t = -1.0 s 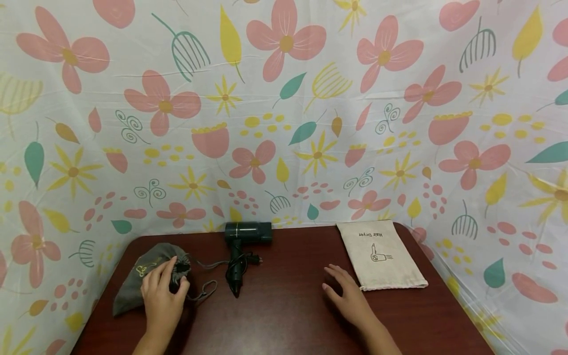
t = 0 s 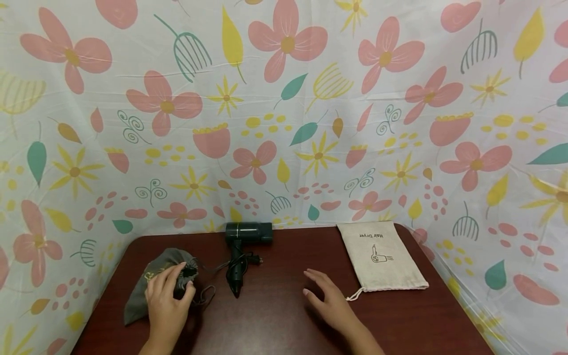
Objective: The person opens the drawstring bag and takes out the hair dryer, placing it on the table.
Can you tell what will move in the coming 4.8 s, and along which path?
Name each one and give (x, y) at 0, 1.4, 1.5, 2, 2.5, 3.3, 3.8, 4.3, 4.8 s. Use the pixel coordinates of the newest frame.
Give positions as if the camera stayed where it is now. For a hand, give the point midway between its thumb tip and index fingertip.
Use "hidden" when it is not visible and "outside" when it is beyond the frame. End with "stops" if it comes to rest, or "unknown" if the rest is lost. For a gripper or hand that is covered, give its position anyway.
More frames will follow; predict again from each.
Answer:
gray drawstring bag with gold print: (156, 273) (168, 285) (170, 285) (174, 290) (181, 294) (186, 297) (187, 290) (193, 297) (194, 297)
left hand: (197, 273) (215, 288) (217, 290) (225, 297) (233, 304) (239, 311) (226, 297) (183, 280) (173, 282)
right hand: (312, 281) (270, 298) (268, 298) (257, 302) (252, 305) (247, 303) stops

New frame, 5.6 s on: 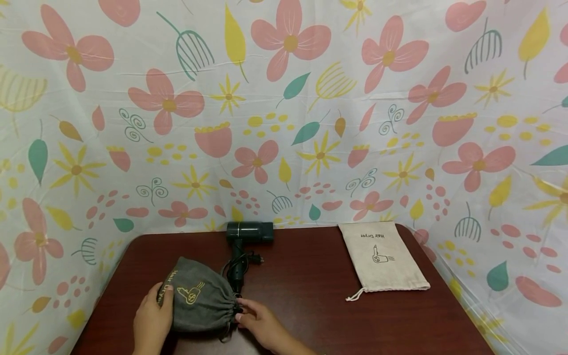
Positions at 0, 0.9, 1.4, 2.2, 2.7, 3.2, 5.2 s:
gray drawstring bag with gold print: (195, 297) (194, 294) (203, 293) (226, 290) (244, 291) (260, 294) (289, 311)
left hand: (173, 283) (167, 281) (176, 274) (206, 262) (226, 261) (243, 262) (296, 270)
right hand: (246, 308) (243, 306) (252, 307) (273, 311) (286, 317) (297, 325) unknown

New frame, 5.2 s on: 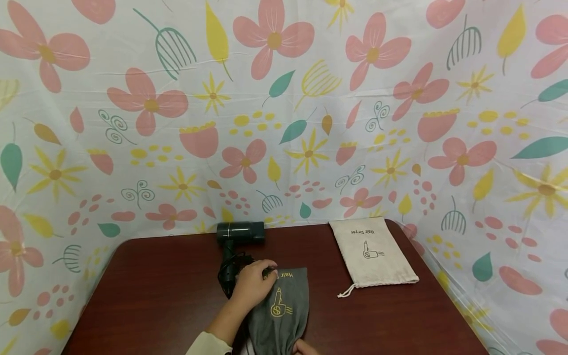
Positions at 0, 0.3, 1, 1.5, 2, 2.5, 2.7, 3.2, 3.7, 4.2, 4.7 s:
gray drawstring bag with gold print: (280, 311) (282, 311) (282, 302) (280, 297) (279, 292) (279, 288) (278, 286) (277, 284) stops
left hand: (287, 269) (289, 271) (286, 270) (276, 309) (282, 325) (284, 324) (284, 323) (281, 320) (279, 321) (275, 323) (275, 321)

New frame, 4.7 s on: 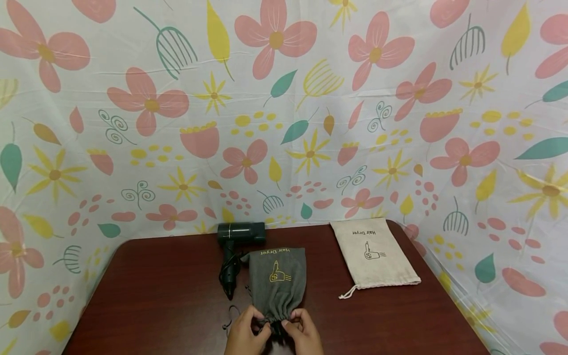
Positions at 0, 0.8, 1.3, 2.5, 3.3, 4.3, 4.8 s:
left hand: (276, 323) (275, 322) (274, 320) (277, 317) (277, 320) (269, 319) (265, 318)
right hand: (296, 319) (298, 318) (299, 317) (304, 317) (301, 314) (307, 316) (311, 318)

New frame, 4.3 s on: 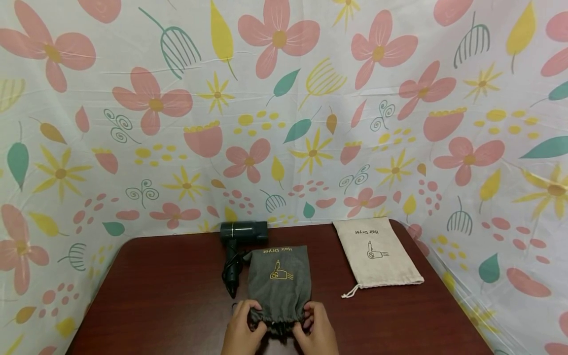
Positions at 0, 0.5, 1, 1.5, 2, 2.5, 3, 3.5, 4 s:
left hand: (271, 317) (267, 317) (266, 316) (267, 317) (261, 315) (256, 314) (251, 314) stops
right hand: (309, 315) (313, 316) (311, 316) (311, 316) (317, 315) stops

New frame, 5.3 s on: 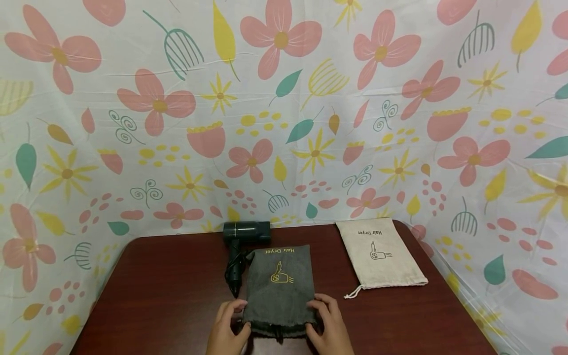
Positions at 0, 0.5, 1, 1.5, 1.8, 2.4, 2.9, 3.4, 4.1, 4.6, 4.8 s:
left hand: (258, 313) (263, 318) (275, 326) (288, 341) (287, 338) (277, 327) (277, 320) (278, 317) (283, 318) (287, 308) (287, 303)
right hand: (316, 314) (313, 321) (313, 319) (312, 316) (312, 315) (308, 319) (303, 321) (301, 322) (299, 319) (302, 310) (308, 293)

